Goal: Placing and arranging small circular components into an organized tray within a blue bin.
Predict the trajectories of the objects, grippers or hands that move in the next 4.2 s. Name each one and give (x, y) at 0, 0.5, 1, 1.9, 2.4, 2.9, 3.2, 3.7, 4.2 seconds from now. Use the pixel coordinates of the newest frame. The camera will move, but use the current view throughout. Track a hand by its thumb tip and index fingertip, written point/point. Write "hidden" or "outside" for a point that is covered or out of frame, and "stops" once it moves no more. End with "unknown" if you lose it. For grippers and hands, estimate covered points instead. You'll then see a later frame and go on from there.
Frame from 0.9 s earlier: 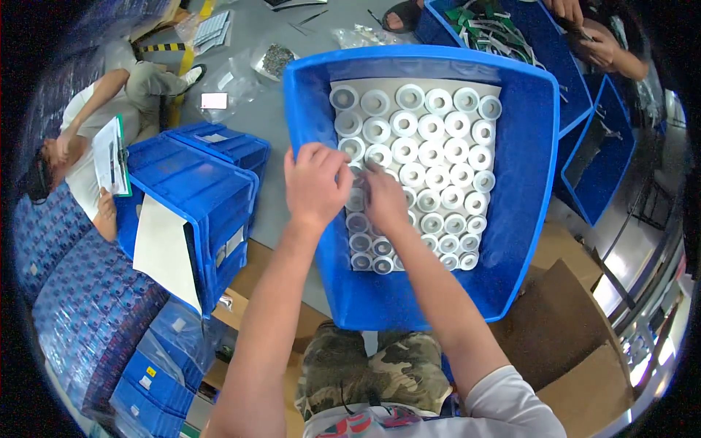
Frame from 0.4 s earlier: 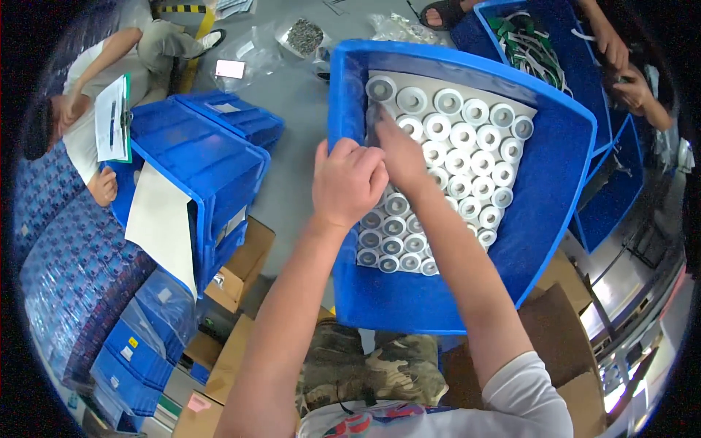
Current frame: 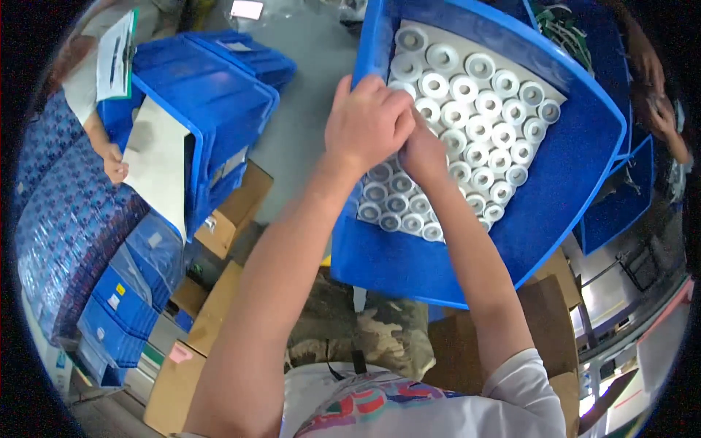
left hand: (406, 110)/(404, 107) (404, 106)/(399, 106) (415, 108)/(410, 107) (413, 105)/(408, 103) (396, 105)/(391, 103) (392, 109)/(393, 107) stops
right hand: (403, 135)/(403, 118) (397, 177)/(396, 164) (392, 195)/(392, 182) (384, 230)/(383, 221) (375, 236)/(374, 230) (399, 89)/(402, 81) (409, 93)/(414, 83) (451, 100)/(458, 87) (488, 108)/(495, 99)

